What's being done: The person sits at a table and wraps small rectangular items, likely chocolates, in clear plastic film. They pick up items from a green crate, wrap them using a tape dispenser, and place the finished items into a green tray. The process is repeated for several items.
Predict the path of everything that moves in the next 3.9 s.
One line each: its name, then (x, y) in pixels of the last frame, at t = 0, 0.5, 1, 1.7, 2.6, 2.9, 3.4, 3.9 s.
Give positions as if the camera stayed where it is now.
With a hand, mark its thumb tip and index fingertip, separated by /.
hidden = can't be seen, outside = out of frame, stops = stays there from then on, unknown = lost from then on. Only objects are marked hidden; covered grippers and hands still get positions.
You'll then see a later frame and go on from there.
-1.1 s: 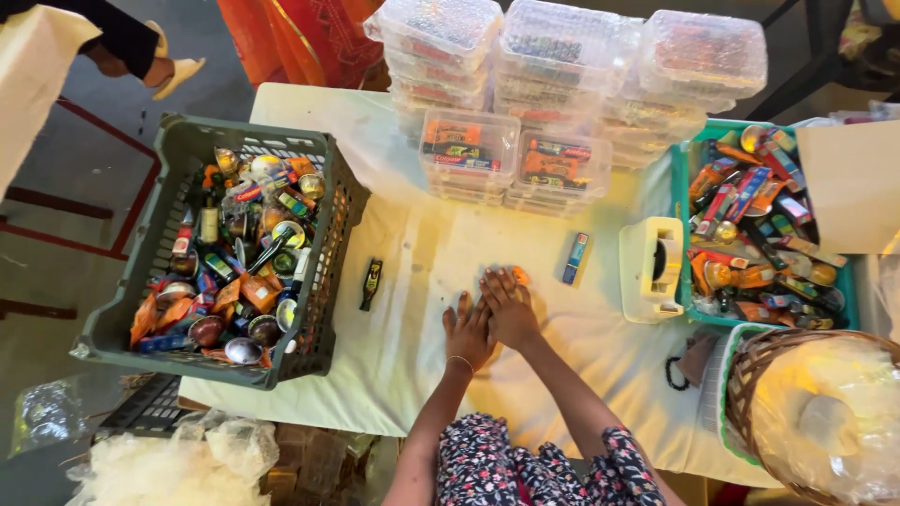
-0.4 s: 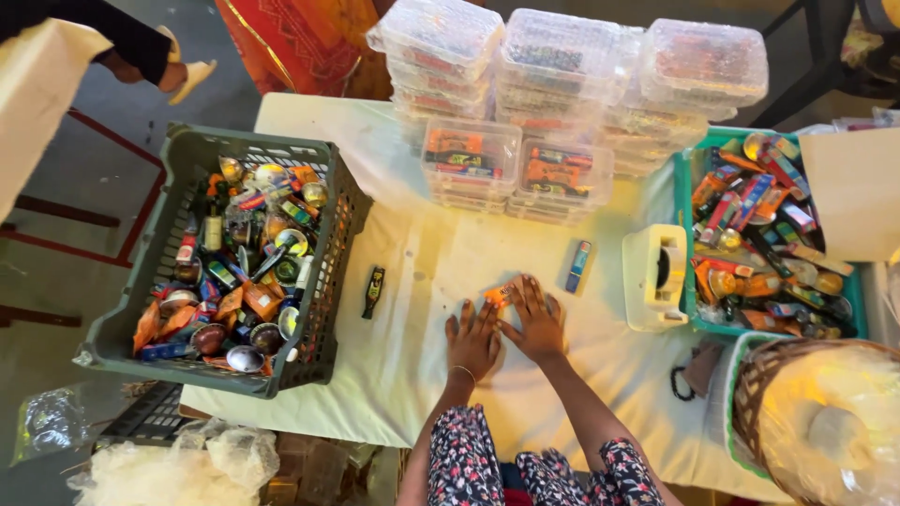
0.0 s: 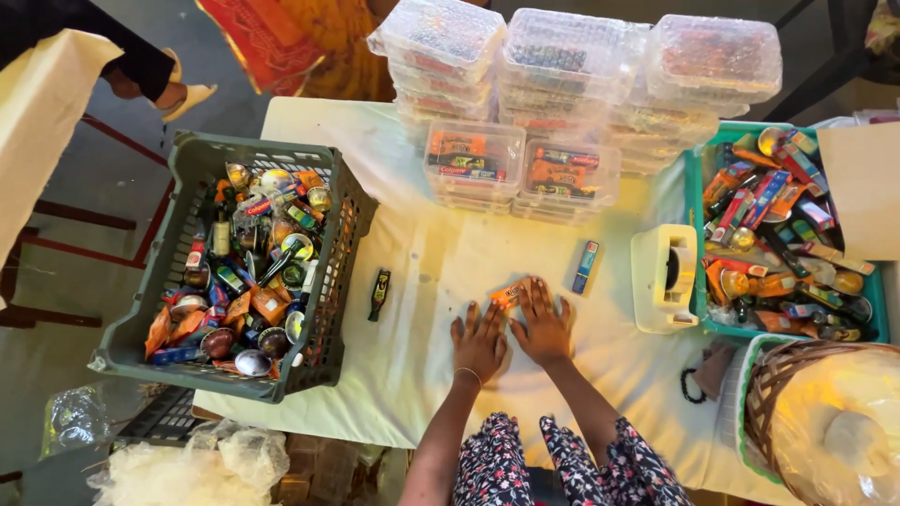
small orange chocolate packet: (510, 295) (519, 291) (524, 289) (535, 301) (517, 307) stops
left hand: (501, 338)/(499, 309) (503, 340)/(499, 313) (508, 335)/(507, 304) (514, 308)/(513, 297) (504, 349)/(503, 316) stops
right hand: (509, 320)/(521, 284) (502, 342)/(495, 310) (540, 311)/(552, 282) (546, 318)/(559, 286) (522, 332)/(522, 300) (520, 334)/(519, 301) (516, 338)/(516, 306) (520, 334)/(522, 302)

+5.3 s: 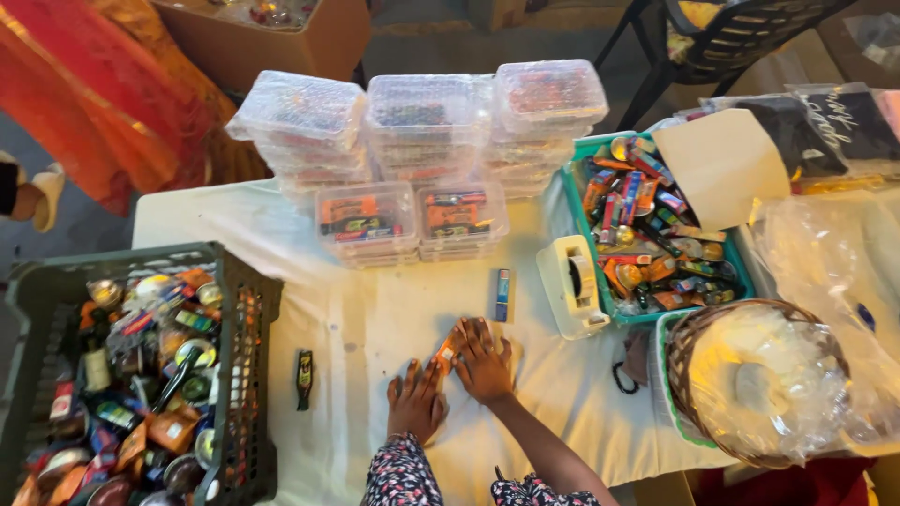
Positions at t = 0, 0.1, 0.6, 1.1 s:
small orange chocolate packet: (449, 349) (441, 357) (427, 358) (436, 349)
right hand: (456, 359)/(457, 330) (449, 375)/(444, 347) (433, 368)/(426, 338) (428, 391)/(413, 364)

